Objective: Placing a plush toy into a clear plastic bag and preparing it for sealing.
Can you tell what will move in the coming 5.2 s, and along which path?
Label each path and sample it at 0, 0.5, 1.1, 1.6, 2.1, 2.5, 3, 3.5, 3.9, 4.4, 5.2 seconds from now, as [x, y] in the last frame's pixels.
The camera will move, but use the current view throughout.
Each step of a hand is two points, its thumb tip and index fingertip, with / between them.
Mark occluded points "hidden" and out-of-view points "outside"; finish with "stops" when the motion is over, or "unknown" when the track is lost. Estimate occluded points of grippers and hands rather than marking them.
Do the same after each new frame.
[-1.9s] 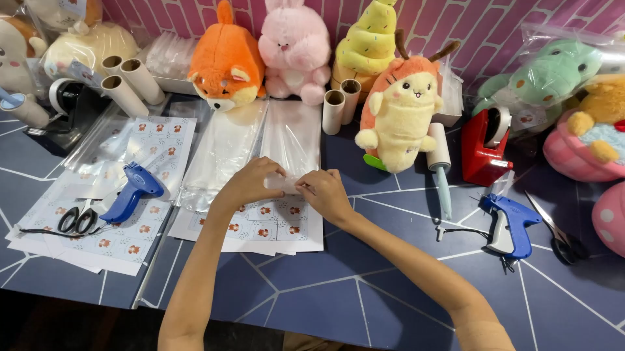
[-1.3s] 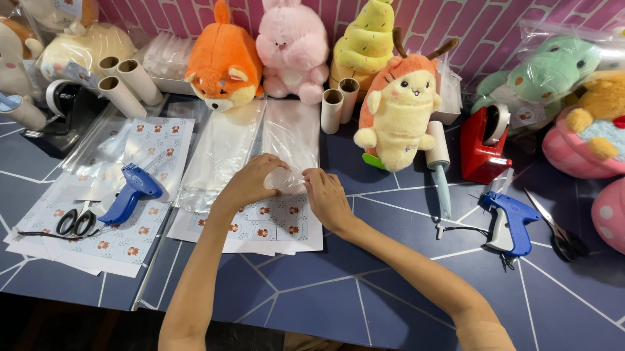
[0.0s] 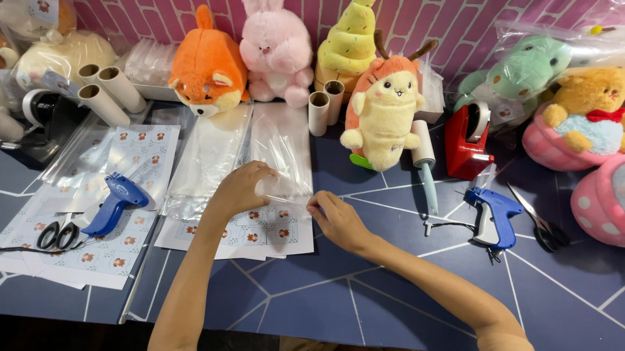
clear plastic bag: [282, 161] [285, 162] [289, 172] [294, 178] [310, 199] [341, 232] [421, 244] [412, 224] [392, 229] [394, 210] [509, 150]
left hand: [268, 203]/[275, 178] [272, 194]/[278, 174] [275, 192]/[279, 175] [289, 220]/[282, 177] [283, 180]/[280, 166] [275, 175]/[275, 164] [275, 178]/[280, 167] [350, 154]/[354, 138] [336, 158]/[342, 117] [342, 160]/[337, 112] [374, 215]/[390, 190]
right hand: [310, 209]/[312, 209] [313, 208]/[312, 210] [333, 223]/[329, 214] [334, 227]/[330, 215] [368, 236]/[350, 229] [432, 203]/[413, 193] [460, 180]/[449, 178] [468, 167]/[458, 155] [502, 156]/[418, 175] [455, 131]/[452, 110] outside

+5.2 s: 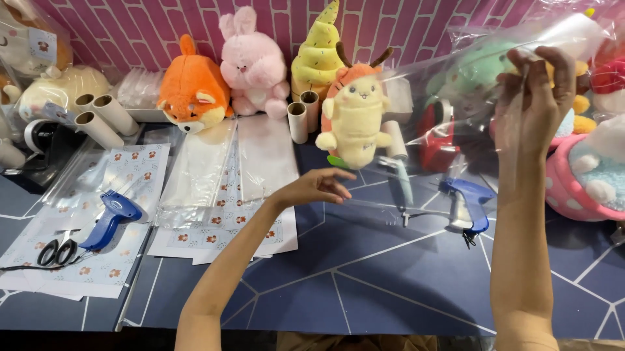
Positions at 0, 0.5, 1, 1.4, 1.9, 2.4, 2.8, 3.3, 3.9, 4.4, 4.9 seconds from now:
clear plastic bag: [449, 132] [379, 162] [340, 201] [321, 186] [321, 184] [328, 187] [328, 191] [328, 191] [346, 190] [326, 200] [319, 219]
left hand: [342, 203]/[356, 180] [275, 161]/[278, 152] [240, 176]/[235, 152] [220, 142]/[215, 122] [236, 136]/[223, 113] [362, 201]/[363, 195] [352, 195]/[360, 185] [368, 163]/[377, 150] [390, 136]/[389, 128] [338, 123]/[339, 124] [326, 139]/[330, 110]
right hand: [535, 58]/[540, 53] [506, 112]/[501, 113] [443, 160]/[426, 171] [418, 178]/[418, 184] [406, 185]/[408, 196] [403, 185]/[407, 201] [436, 166]/[404, 188] [401, 198]/[401, 201] [426, 191]/[436, 208] [403, 162]/[409, 145] [390, 142]/[387, 139]

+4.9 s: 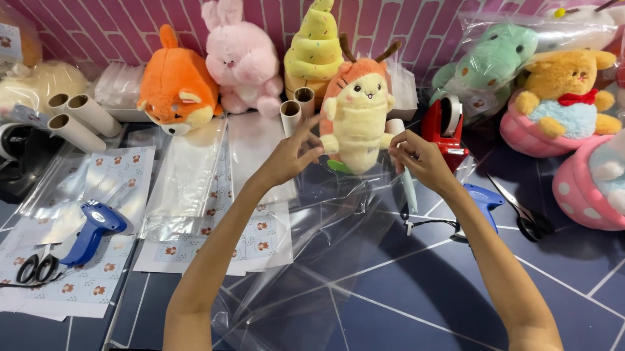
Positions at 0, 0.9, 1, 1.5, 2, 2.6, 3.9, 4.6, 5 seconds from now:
cream and orange plush toy with antennae: [357, 115] [357, 115] [357, 115] [357, 115] [353, 111] [353, 98] [349, 94] [355, 87] [354, 91]
clear plastic bag: [312, 239] [353, 264] [353, 262] [349, 256] [353, 256] [354, 243] [351, 214] stops
left hand: [320, 151]/[325, 117] [317, 152]/[317, 160] [315, 150]/[309, 155] [324, 163]/[323, 163] [314, 151]/[315, 156] [315, 128]/[317, 138] [304, 95]/[307, 102] [316, 109]/[319, 101] [307, 106]/[311, 85]
right hand: [391, 152]/[389, 149] [403, 154]/[399, 159] [402, 152]/[398, 157] [384, 158]/[383, 163] [397, 139]/[393, 147] [407, 126]/[403, 133] [384, 98]/[378, 106] [391, 79]/[383, 97] [392, 97]/[384, 106]

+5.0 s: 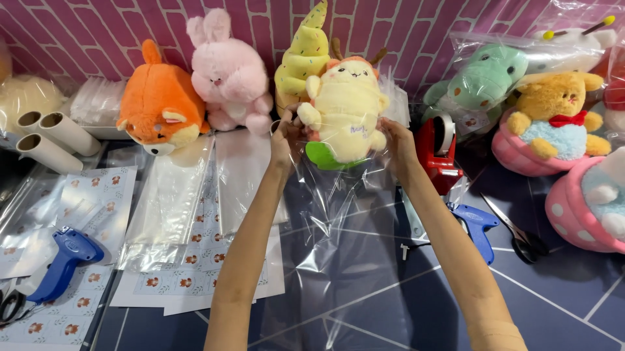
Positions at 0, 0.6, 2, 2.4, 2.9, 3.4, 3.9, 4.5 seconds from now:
cream and orange plush toy with antennae: [346, 112] [353, 106] [362, 127] [351, 147] [349, 157] stops
clear plastic bag: [347, 239] [356, 230] [355, 245] [357, 258] [360, 260] [337, 260] [347, 253] [342, 252]
left hand: [297, 129]/[302, 108] [314, 129]/[312, 97] [318, 127]/[320, 131] [312, 144]/[319, 151] [305, 155]/[304, 169] [298, 138]/[299, 144] [303, 141]/[308, 130] [299, 140]/[301, 141]
right hand: [385, 118]/[377, 128] [387, 118]/[381, 114] [388, 125]/[384, 120] [384, 137]/[378, 131] [383, 142]/[379, 144] [376, 148]/[369, 142] [396, 143]/[393, 145] [390, 138]/[387, 143]

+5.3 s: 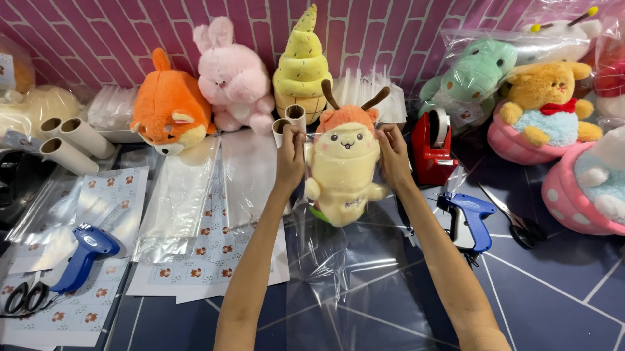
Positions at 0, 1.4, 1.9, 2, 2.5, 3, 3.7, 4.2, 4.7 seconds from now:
cream and orange plush toy with antennae: [345, 166] [332, 178] [331, 183] [330, 183] [330, 183] [333, 183] [337, 195] [339, 201] [329, 217]
clear plastic bag: [344, 244] [331, 248] [330, 246] [330, 247] [332, 247] [333, 243] [337, 239] [339, 236] [326, 240]
left hand: [298, 133]/[302, 136] [311, 139]/[313, 135] [309, 138]/[315, 140] [308, 137]/[314, 136] [309, 140]/[311, 141] [305, 136]/[302, 145] [302, 128]/[304, 137] [300, 116]/[303, 125] [303, 114]/[309, 118]
right hand: [381, 130]/[380, 134] [371, 133]/[369, 145] [364, 144]/[366, 155] [364, 144]/[367, 157] [365, 141]/[368, 157] [370, 136]/[375, 141] [369, 133]/[369, 147] [377, 124]/[372, 143] [367, 130]/[356, 141]

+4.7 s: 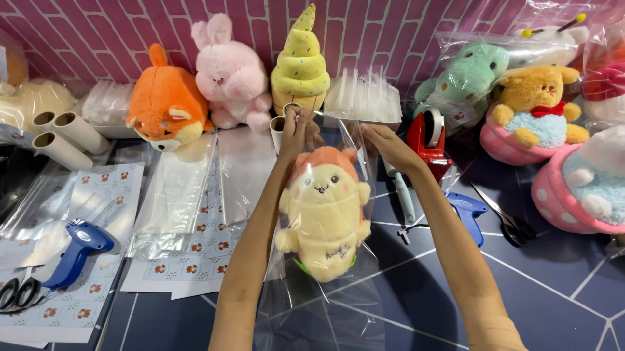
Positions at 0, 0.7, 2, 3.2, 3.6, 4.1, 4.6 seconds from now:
cream and orange plush toy with antennae: [325, 213] [337, 206] [331, 211] [325, 191] [332, 197] [329, 195] [347, 174]
clear plastic bag: [322, 236] [313, 246] [318, 209] [316, 193] [316, 197] [320, 195] [327, 174]
left hand: [301, 111]/[306, 115] [346, 218]/[317, 166] [356, 252]/[364, 190] [350, 232]/[353, 181] [315, 225]/[316, 162] [331, 236]/[339, 171] [230, 161]/[246, 148]
right hand: [364, 128]/[352, 138] [381, 162]/[383, 165] [366, 235]/[375, 195] [360, 211]/[363, 201] [363, 218]/[374, 185] [363, 222]/[369, 196] [386, 208]/[398, 183]

